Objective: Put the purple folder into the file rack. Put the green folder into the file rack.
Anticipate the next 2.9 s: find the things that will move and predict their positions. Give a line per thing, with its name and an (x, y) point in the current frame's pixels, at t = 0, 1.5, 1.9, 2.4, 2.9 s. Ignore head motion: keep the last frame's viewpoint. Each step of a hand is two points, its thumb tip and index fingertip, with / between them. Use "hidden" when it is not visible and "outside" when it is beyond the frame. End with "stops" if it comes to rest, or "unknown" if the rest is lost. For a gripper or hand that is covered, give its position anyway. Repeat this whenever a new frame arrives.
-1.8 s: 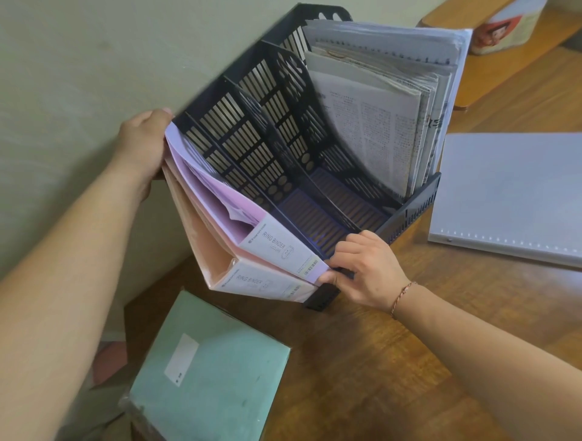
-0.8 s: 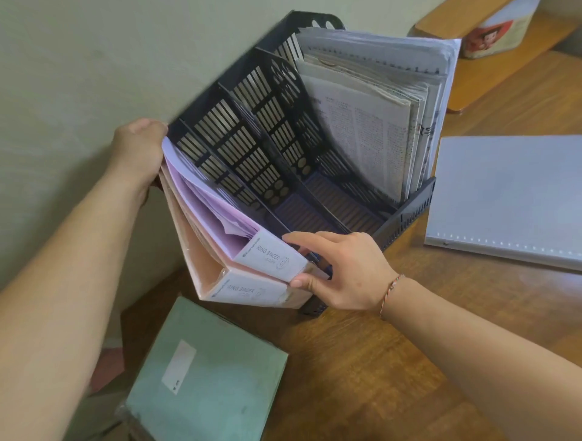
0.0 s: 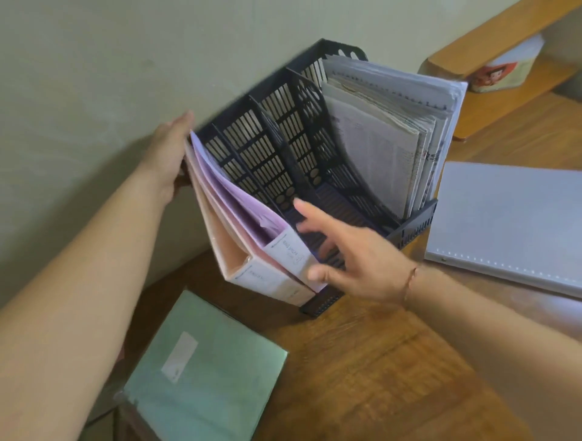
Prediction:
purple ring binder: (262, 221) (263, 205) (283, 210) (301, 217) (291, 205)
left hand: (201, 111)/(205, 135) (308, 293)/(278, 270) (311, 305)/(278, 258) (310, 296)/(287, 268) (300, 290)/(284, 278)
right hand: (302, 270)/(294, 199) (251, 261)/(269, 249) (283, 276)/(271, 236) (315, 286)/(301, 264) (306, 280)/(299, 259)

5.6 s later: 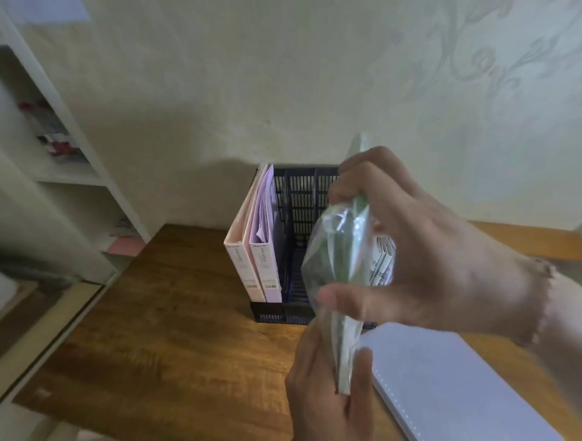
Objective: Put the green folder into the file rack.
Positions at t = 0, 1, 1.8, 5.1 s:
green folder in plastic wrap: (344, 264) (377, 277) (427, 305) (326, 229)
left hand: (378, 347)/(357, 296) (318, 322)/(328, 315) (338, 347)/(339, 325) (348, 167)/(357, 145)
right hand: (314, 296)/(327, 213) (450, 245)/(444, 191) (532, 288)/(509, 278) (315, 288)/(314, 285)

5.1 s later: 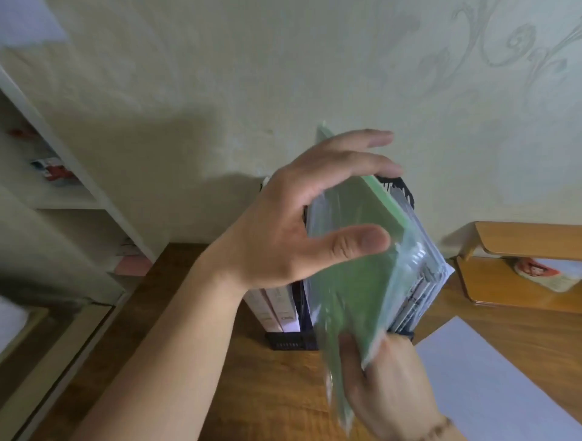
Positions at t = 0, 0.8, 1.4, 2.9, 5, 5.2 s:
green folder in plastic wrap: (355, 273) (306, 243) (303, 236) (292, 226) (298, 239) (297, 235)
left hand: (397, 219)/(395, 173) (302, 240)/(307, 219) (299, 243)/(302, 222) (300, 242)/(302, 221) (309, 269)/(311, 254) (303, 271)/(304, 257)
right hand: (343, 338)/(340, 330) (312, 349)/(322, 314) (309, 327)/(320, 326) unknown

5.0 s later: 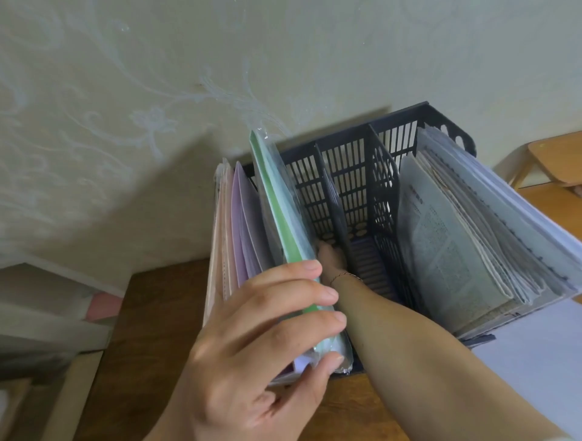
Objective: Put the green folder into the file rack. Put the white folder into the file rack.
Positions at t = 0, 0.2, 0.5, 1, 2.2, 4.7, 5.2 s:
green folder in plastic wrap: (296, 246) (294, 240) (294, 250) (307, 262) (308, 270) (304, 279) (304, 279)
left hand: (349, 341)/(344, 312) (336, 347)/(331, 322) (339, 346)/(341, 321) (336, 354)/(333, 306) (332, 348)/(326, 278) unknown

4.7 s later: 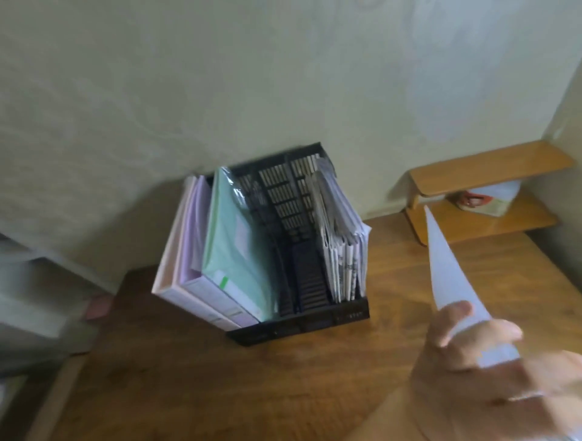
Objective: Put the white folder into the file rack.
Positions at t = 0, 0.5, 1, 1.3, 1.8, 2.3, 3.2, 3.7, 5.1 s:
green folder in plastic wrap: (236, 250) (236, 250) (236, 250) (236, 250) (236, 250) (236, 250) (224, 247) (222, 250) (216, 240)
white translucent binder: hidden hidden hidden (205, 254) (218, 265) (220, 264) (208, 263) (212, 266) (213, 268)

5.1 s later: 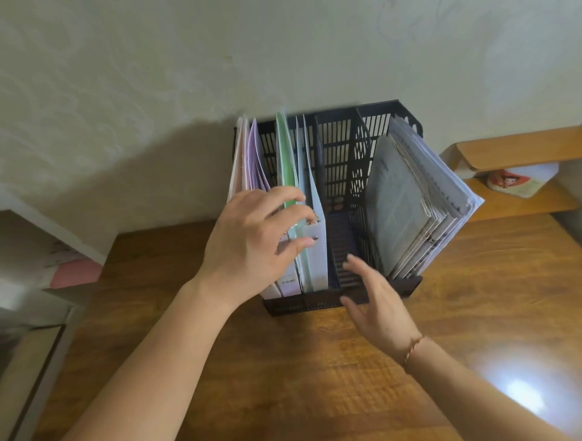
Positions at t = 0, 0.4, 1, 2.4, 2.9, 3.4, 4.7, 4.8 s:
white translucent binder: (313, 223) (316, 223) (314, 221) (366, 186) stops
bundle of folded newspapers: (405, 209) (405, 209) (405, 209) (437, 194) (441, 192) (414, 194) (391, 207) (389, 206)
left hand: (314, 238)/(309, 216) (308, 246)/(309, 216) (308, 240)/(305, 218) (442, 225)/(436, 198) (442, 229)/(434, 215) (425, 227)/(416, 211) (391, 266)/(376, 275) (387, 266)/(375, 275)
right hand: (342, 299)/(346, 255) (321, 307)/(333, 285) (319, 306)/(331, 302) (406, 257)/(412, 263) (419, 254)/(415, 258) (402, 252)/(405, 267) (395, 277)/(387, 279) (394, 278)/(386, 278)

